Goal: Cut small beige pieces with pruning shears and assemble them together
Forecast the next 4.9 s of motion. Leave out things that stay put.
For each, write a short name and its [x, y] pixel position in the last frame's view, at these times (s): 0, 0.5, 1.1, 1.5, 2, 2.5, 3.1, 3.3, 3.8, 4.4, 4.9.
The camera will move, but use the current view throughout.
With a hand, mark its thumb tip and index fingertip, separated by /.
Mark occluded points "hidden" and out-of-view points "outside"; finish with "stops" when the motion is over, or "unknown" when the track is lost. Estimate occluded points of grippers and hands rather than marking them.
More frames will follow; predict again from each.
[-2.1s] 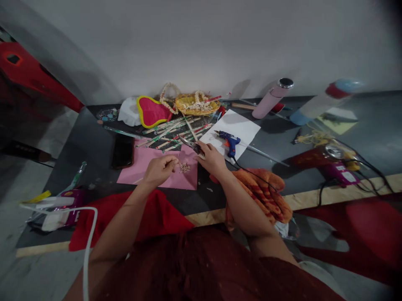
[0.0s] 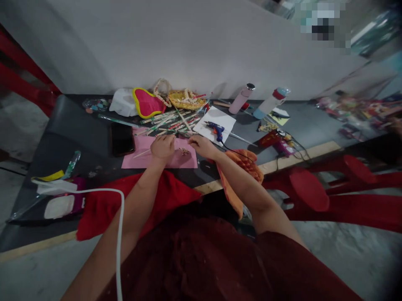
thin beige wooden stick: [149, 151] [162, 160] [161, 160] [161, 161] [162, 159] [161, 159] [162, 160] [161, 160] [162, 159] [161, 160] [155, 160]
left hand: [174, 140]/[175, 138] [189, 149]/[189, 147] [184, 148]/[185, 147] [187, 149]/[187, 148] [187, 148]/[187, 147] [187, 149]/[188, 148] [187, 150]/[186, 149] [187, 149]/[187, 149] [188, 150]/[188, 149] [188, 150]/[187, 150] [181, 146]/[180, 145]
right hand: [193, 144]/[188, 145] [198, 141]/[195, 140] [192, 147]/[191, 142] [192, 147]/[193, 145] [193, 147]/[191, 149] [193, 147]/[190, 150] [192, 146]/[191, 151] [192, 149]/[190, 150] [192, 149]/[190, 150] [192, 149]/[189, 151] [197, 144]/[194, 144]

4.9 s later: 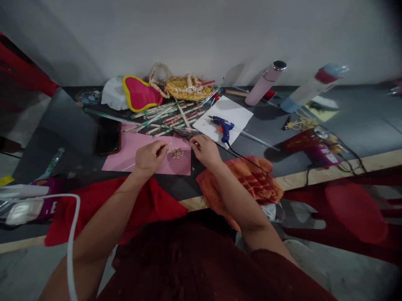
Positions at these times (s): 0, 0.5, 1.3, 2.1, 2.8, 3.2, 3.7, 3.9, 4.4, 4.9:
pruning shears with red and black handles: [190, 135] [190, 137] [182, 135] [177, 144] [177, 147] [177, 147] [177, 147] [178, 144] stops
thin beige wooden stick: [133, 165] [131, 163] [159, 139] [157, 141] [156, 144] [157, 146] [158, 146] [159, 142] [160, 146] [161, 142]
left hand: [168, 148]/[168, 146] [164, 145]/[165, 141] [160, 141]/[161, 140] [161, 143]/[164, 143] [162, 144]/[165, 147] [163, 146]/[166, 150] [162, 145]/[165, 150] [163, 145]/[164, 143] [164, 147]/[165, 151] [162, 146]/[166, 144]
right hand: [190, 146]/[188, 145] [196, 146]/[198, 145] [192, 154]/[183, 140] [191, 159]/[178, 147] [189, 157]/[180, 140] [188, 157]/[180, 137] [188, 156]/[179, 140] [189, 155]/[182, 137] stops

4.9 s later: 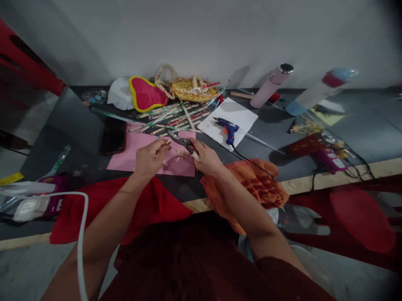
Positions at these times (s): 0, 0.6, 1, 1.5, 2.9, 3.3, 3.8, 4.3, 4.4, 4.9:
pruning shears with red and black handles: [188, 145] [188, 148] [187, 145] [188, 149] [186, 149] [189, 147] [186, 149] [189, 148] [190, 150] [201, 138]
thin beige wooden stick: [166, 143] [167, 148] [166, 143] [169, 149] [167, 148] [169, 148] [168, 150] [166, 149] [160, 146] [140, 166]
left hand: [168, 147]/[171, 144] [171, 151]/[173, 155] [168, 146]/[171, 143] [172, 152]/[175, 155] [172, 149]/[172, 155] [173, 151]/[175, 157] [172, 152]/[172, 158] [170, 154]/[169, 159] [160, 150]/[161, 156] [177, 154]/[178, 152]
right hand: [194, 156]/[188, 139] [195, 156]/[187, 139] [194, 155]/[189, 138] [197, 158]/[187, 137] [194, 156]/[186, 141] [197, 156]/[188, 138] [196, 157]/[185, 141] [195, 156]/[188, 138] [196, 155]/[189, 138] [198, 149]/[205, 134]

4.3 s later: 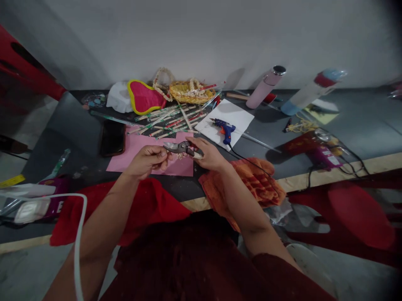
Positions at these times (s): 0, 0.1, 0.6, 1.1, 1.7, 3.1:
pruning shears with red and black handles: [187, 149] [188, 150] [199, 139] [196, 142] stops
thin beige wooden stick: [165, 150] [158, 147] [139, 167] [143, 163] [143, 159] [139, 161]
left hand: [168, 155]/[167, 160] [158, 150]/[160, 156] [176, 155]/[177, 153] [179, 157]/[179, 155] [181, 157]/[180, 158] [170, 152]/[171, 149]
right hand: [193, 156]/[185, 139] [194, 155]/[187, 139] [196, 150]/[202, 135] [187, 150]/[185, 159] [185, 155]/[184, 164] [194, 149]/[185, 147]

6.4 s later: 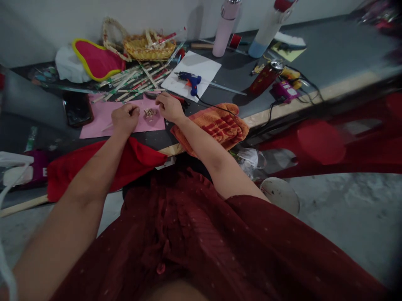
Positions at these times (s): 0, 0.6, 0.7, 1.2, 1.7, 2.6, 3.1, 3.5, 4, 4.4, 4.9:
pruning shears with red and black handles: [160, 96] [160, 96] [160, 96] [160, 96] [160, 96] [160, 96] [160, 96] [160, 96] [156, 86] [151, 82] [142, 71]
thin beige wooden stick: [111, 126] [112, 126] [112, 127] [112, 127] [113, 124] [111, 116] [110, 116] [107, 111] [109, 118] stops
right hand: [163, 104]/[157, 105] [163, 106]/[156, 106] [162, 106]/[156, 107] [161, 107]/[155, 109] [159, 108]/[155, 110] [143, 106]/[144, 110] [145, 107]/[141, 109] [147, 104]/[146, 107] [165, 85]/[163, 85] [166, 90]/[163, 92] [172, 90]/[170, 92]

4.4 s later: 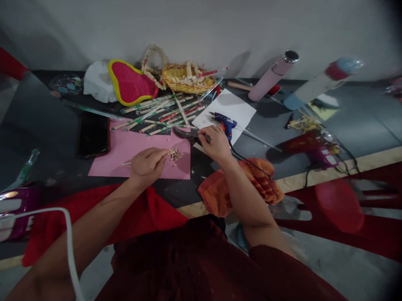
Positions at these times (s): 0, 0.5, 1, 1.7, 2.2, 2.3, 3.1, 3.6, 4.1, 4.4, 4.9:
right hand: [201, 136]/[197, 136] [206, 134]/[203, 135] [195, 139]/[191, 140] [182, 151]/[179, 151] [180, 154]/[176, 151] [181, 155]/[176, 149] [177, 158]/[174, 155] [177, 157]/[173, 156] [177, 158]/[174, 158] [177, 157]/[175, 158] [176, 162]/[173, 159]

